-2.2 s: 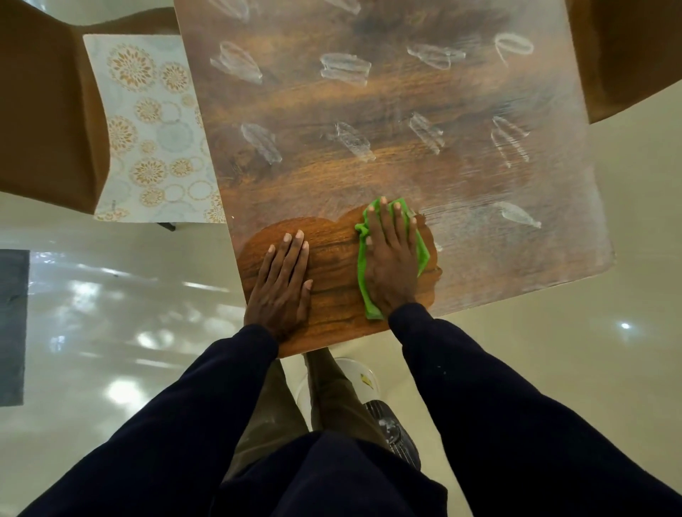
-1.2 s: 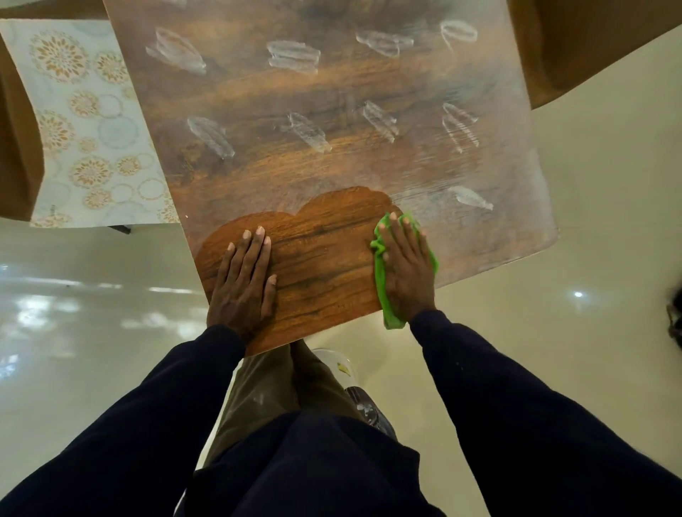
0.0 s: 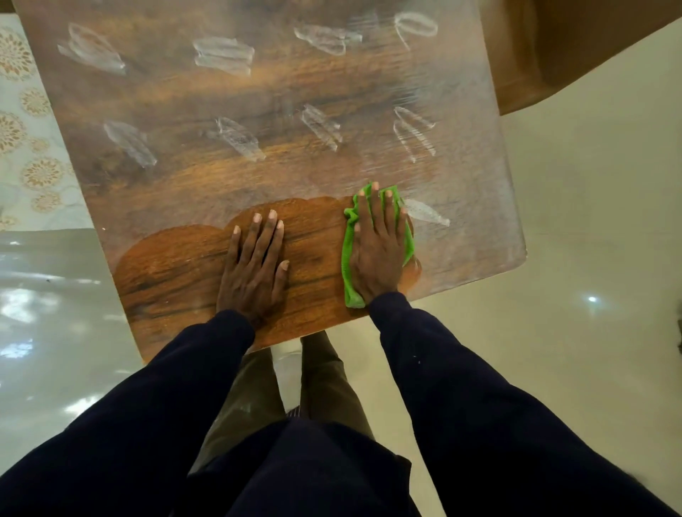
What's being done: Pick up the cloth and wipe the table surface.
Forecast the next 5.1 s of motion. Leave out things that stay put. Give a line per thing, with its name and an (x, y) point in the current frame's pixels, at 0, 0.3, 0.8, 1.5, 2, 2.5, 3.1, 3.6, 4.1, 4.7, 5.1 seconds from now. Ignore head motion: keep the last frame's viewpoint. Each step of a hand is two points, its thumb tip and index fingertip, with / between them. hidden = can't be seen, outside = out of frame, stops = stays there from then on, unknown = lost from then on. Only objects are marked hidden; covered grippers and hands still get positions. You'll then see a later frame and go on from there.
green cleaning cloth: (376, 241) (367, 276) (384, 275) (400, 263) (386, 276) (397, 272) (449, 261) (434, 262) (420, 253) (431, 258) (448, 204)
left hand: (281, 262)/(272, 224) (282, 260)/(272, 223) (282, 260)/(272, 222) (277, 259)/(268, 223) (223, 268)/(211, 233) (337, 242)/(334, 209) (358, 243)/(349, 209) stops
right hand: (361, 221)/(366, 192) (351, 270)/(341, 242) (361, 277)/(351, 248) (384, 251)/(374, 224) (367, 276)/(356, 249) (388, 263)/(381, 236) (436, 253)/(424, 228) (412, 276)/(399, 247) (404, 261)/(390, 233) (417, 261)/(404, 233) (425, 199)/(425, 167)

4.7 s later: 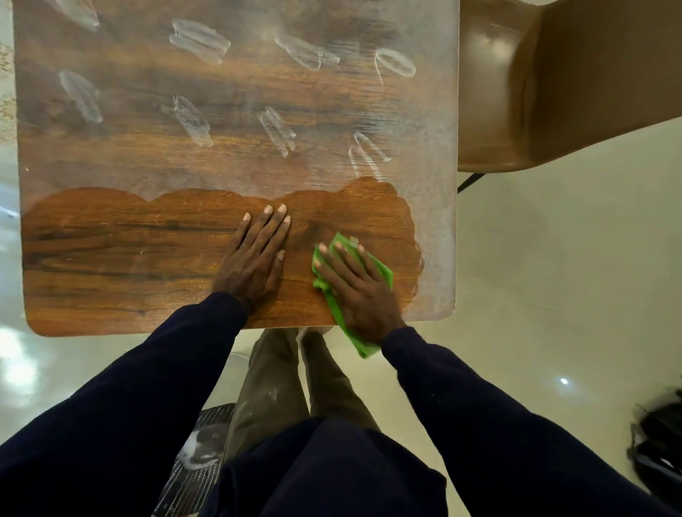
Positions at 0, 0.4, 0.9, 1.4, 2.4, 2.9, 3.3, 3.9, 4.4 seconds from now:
green cleaning cloth: (352, 287) (381, 237) (434, 260) (436, 285) (429, 243) (434, 221) (424, 246) (429, 210) (412, 206)
left hand: (279, 250)/(280, 216) (279, 250)/(280, 216) (311, 246)/(314, 217) (340, 254)/(334, 223) (340, 253)/(333, 222) (341, 253)/(332, 222) (341, 253)/(332, 221) (338, 251)/(328, 218) (343, 243)/(330, 214)
right hand: (337, 285)/(332, 254) (359, 226)/(367, 195) (424, 238)/(429, 211) (426, 278)/(424, 249) (399, 229)/(403, 196) (414, 185)/(419, 154) (393, 229)/(388, 198) (399, 202)/(384, 174) (389, 203)/(369, 177)

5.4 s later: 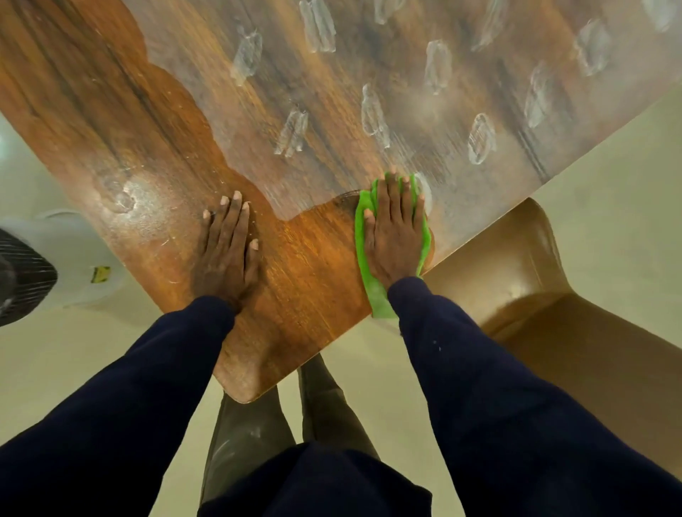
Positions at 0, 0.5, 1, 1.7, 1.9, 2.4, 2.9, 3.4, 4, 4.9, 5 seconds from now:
green cleaning cloth: (391, 241) (368, 237) (320, 256) (267, 239) (206, 236) (243, 233) (221, 206) (198, 252) (273, 214) (269, 99) (243, 109)
left hand: (247, 239)/(237, 204) (245, 238)/(234, 204) (246, 237)/(233, 203) (86, 256)/(74, 225) (71, 253)/(60, 222) (81, 244)/(72, 213) (69, 244)/(59, 213) (71, 239)/(65, 210) (164, 178)/(141, 144) (167, 174)/(139, 140) (166, 174)/(138, 139)
right hand: (368, 207)/(384, 178) (339, 223)/(340, 190) (293, 242)/(280, 209) (232, 211)/(227, 178) (168, 198)/(175, 161) (204, 194)/(212, 158) (185, 167)/(189, 131) (169, 226)/(167, 192) (254, 181)/(245, 147) (230, 58)/(226, 20) (198, 86)/(185, 50)

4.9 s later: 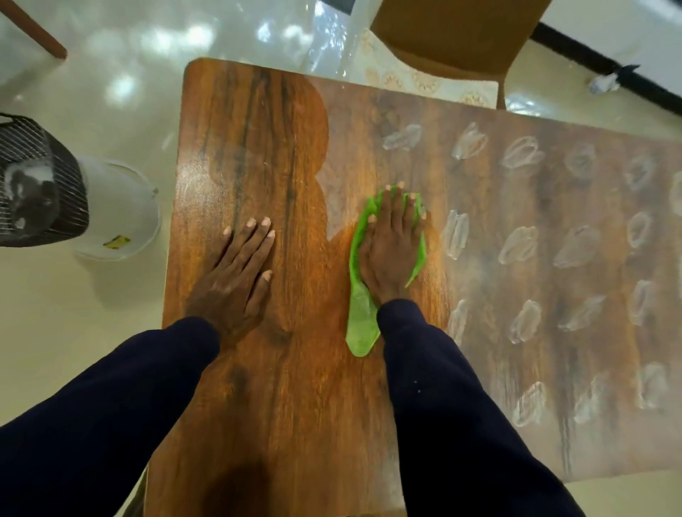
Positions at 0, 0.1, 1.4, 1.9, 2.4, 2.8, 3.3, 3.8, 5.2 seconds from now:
green cleaning cloth: (384, 261) (360, 258) (365, 365) (447, 452) (518, 468) (462, 456) (515, 422) (524, 432) (502, 394)
left hand: (262, 269)/(264, 230) (262, 268)/(263, 229) (264, 272)/(267, 234) (343, 322)/(352, 287) (407, 366)/(412, 328) (400, 367)/(408, 329) (398, 362)/(405, 325) (398, 361)/(406, 324) (394, 359)/(401, 324)
right hand: (377, 217)/(392, 191) (339, 221)/(348, 190) (356, 324)/(371, 293) (449, 406)/(469, 382) (517, 440)/(538, 420) (448, 440)/(464, 406) (507, 373)/(528, 351) (521, 381)/(538, 357) (515, 339)/(535, 321)

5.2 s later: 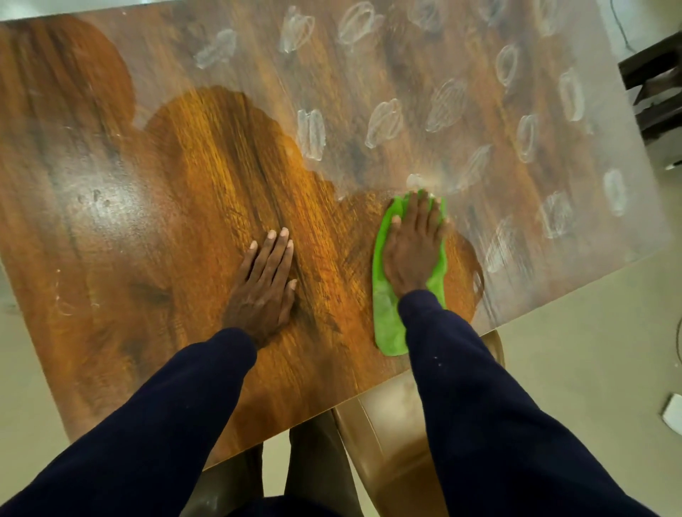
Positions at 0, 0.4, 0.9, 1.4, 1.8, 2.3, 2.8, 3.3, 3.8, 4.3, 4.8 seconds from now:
green cleaning cloth: (407, 272) (404, 276) (367, 243) (357, 194) (393, 176) (351, 196) (320, 171) (357, 192) (330, 313) (243, 345) (166, 261)
left hand: (287, 277)/(281, 242) (272, 246)/(266, 209) (238, 194)/(230, 159) (236, 193)/(228, 159) (237, 191)/(227, 157) (239, 191)/(229, 157) (237, 191)/(228, 156) (234, 191)/(227, 159) (101, 333)/(95, 300) (87, 399)/(81, 365) (72, 421)/(63, 389)
right hand: (399, 216)/(418, 192) (381, 248)/(375, 219) (336, 218)/(332, 185) (330, 145)/(337, 114) (368, 134)/(369, 107) (321, 170)/(309, 138) (280, 140)/(272, 106) (320, 154)/(321, 122) (288, 301)/(267, 273) (196, 328)/(172, 299) (98, 235)/(92, 195)

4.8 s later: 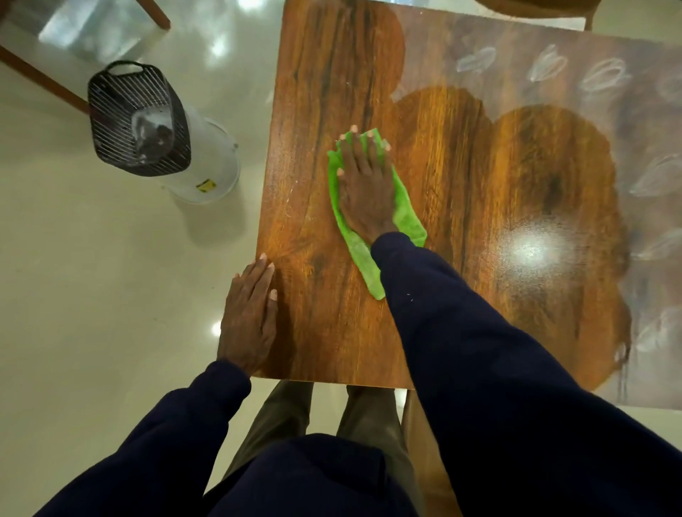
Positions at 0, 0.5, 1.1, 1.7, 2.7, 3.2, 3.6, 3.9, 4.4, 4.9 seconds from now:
green cleaning cloth: (372, 209) (364, 219) (422, 344) (464, 362) (624, 377) (652, 378) (633, 365) (659, 335) (656, 303) (651, 276)
left hand: (271, 293)/(267, 268) (253, 292)/(249, 269) (279, 300)/(278, 274) (374, 314)/(378, 285) (522, 309)/(521, 284) (547, 273)/(554, 246) (552, 280)/(559, 253) (542, 275)/(545, 246) (525, 262)/(530, 231) (516, 250)/(518, 221)
right hand: (345, 169)/(350, 138) (332, 174)/(334, 148) (403, 321)/(403, 289) (462, 337)/(471, 306) (654, 351)/outside (671, 350)/outside (620, 342)/(638, 317) (679, 289)/outside outside (653, 223)/(663, 197)

